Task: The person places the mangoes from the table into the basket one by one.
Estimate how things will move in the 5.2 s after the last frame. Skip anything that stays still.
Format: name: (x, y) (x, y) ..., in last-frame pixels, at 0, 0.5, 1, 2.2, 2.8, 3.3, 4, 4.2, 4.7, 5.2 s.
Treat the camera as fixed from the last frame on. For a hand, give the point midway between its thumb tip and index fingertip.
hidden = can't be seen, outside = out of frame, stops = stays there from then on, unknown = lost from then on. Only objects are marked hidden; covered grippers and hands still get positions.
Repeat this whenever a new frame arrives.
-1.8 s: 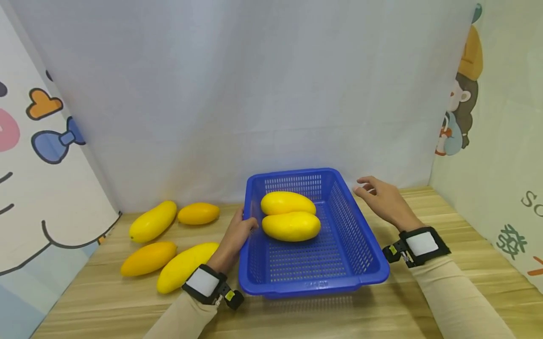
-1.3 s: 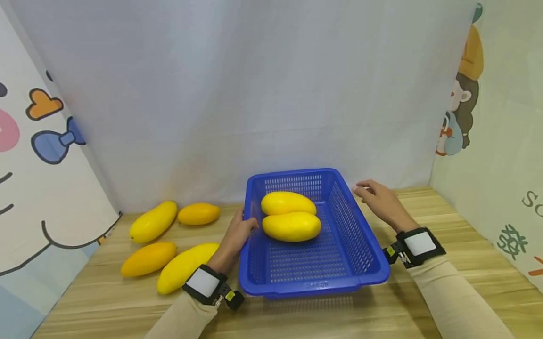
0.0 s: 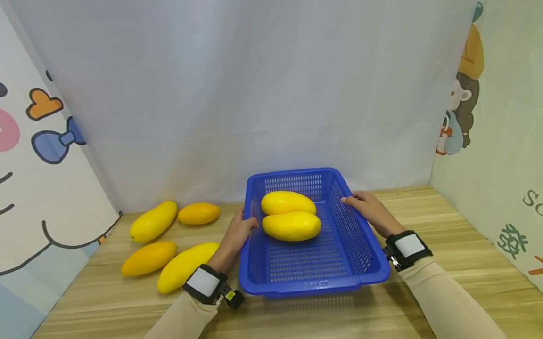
left hand: (251, 211) (251, 211) (252, 210) (236, 195) (211, 176) (205, 175) (200, 183) (196, 185) (194, 192) (190, 197)

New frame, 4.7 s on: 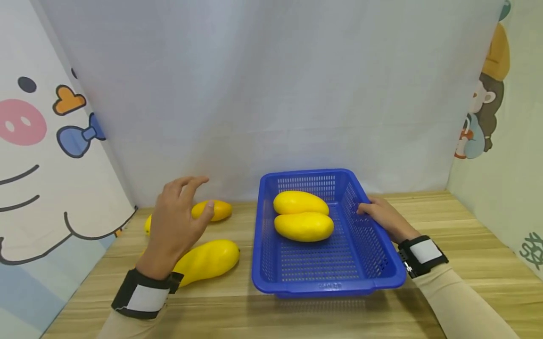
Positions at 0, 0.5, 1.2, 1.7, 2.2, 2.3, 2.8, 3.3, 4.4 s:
left hand: (210, 190) (206, 194) (206, 200) (217, 208) (220, 211) (220, 213) (221, 221) (226, 230) (231, 244)

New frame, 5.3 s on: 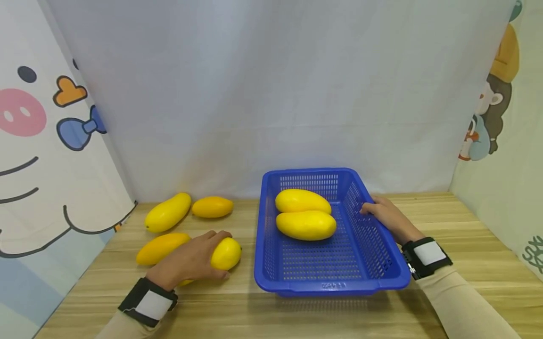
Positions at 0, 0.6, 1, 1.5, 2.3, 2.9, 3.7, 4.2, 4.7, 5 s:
large yellow mango: (208, 259) (210, 259) (209, 247) (204, 238) (219, 221) (227, 215) (242, 206) (246, 204) (261, 201) (269, 205)
left hand: (230, 250) (231, 250) (230, 234) (225, 226) (240, 211) (246, 204) (261, 197) (265, 195) (280, 192) (287, 195)

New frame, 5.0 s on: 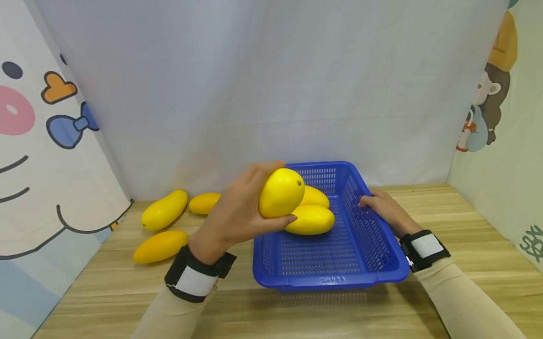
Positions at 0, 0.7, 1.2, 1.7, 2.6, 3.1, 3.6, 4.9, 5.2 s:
large yellow mango: (266, 202) (278, 197) (295, 196) (299, 194) (318, 198) (322, 204) (319, 209) (316, 217) (315, 219)
left hand: (285, 191) (297, 187) (313, 186) (317, 184) (336, 188) (340, 194) (335, 201) (333, 211) (332, 213)

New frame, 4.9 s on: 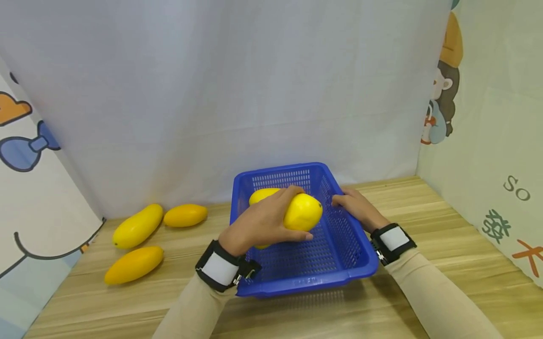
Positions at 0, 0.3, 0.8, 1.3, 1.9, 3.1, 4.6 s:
large yellow mango: (287, 220) (287, 222) (284, 228) (283, 232) (283, 233) (284, 241) (286, 249)
left hand: (303, 213) (302, 214) (300, 221) (298, 226) (299, 227) (299, 235) (302, 243)

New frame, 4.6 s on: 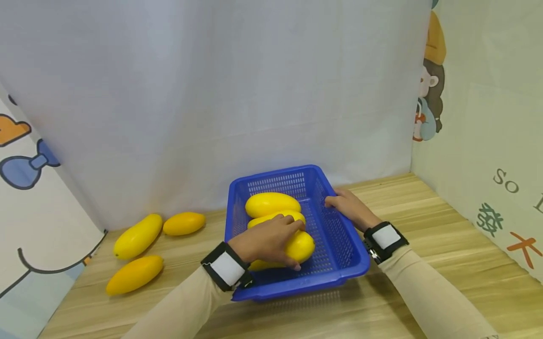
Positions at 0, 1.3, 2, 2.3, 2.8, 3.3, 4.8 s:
left hand: (296, 245) (299, 249) (300, 249) (300, 250) (301, 248) (302, 248) (274, 195)

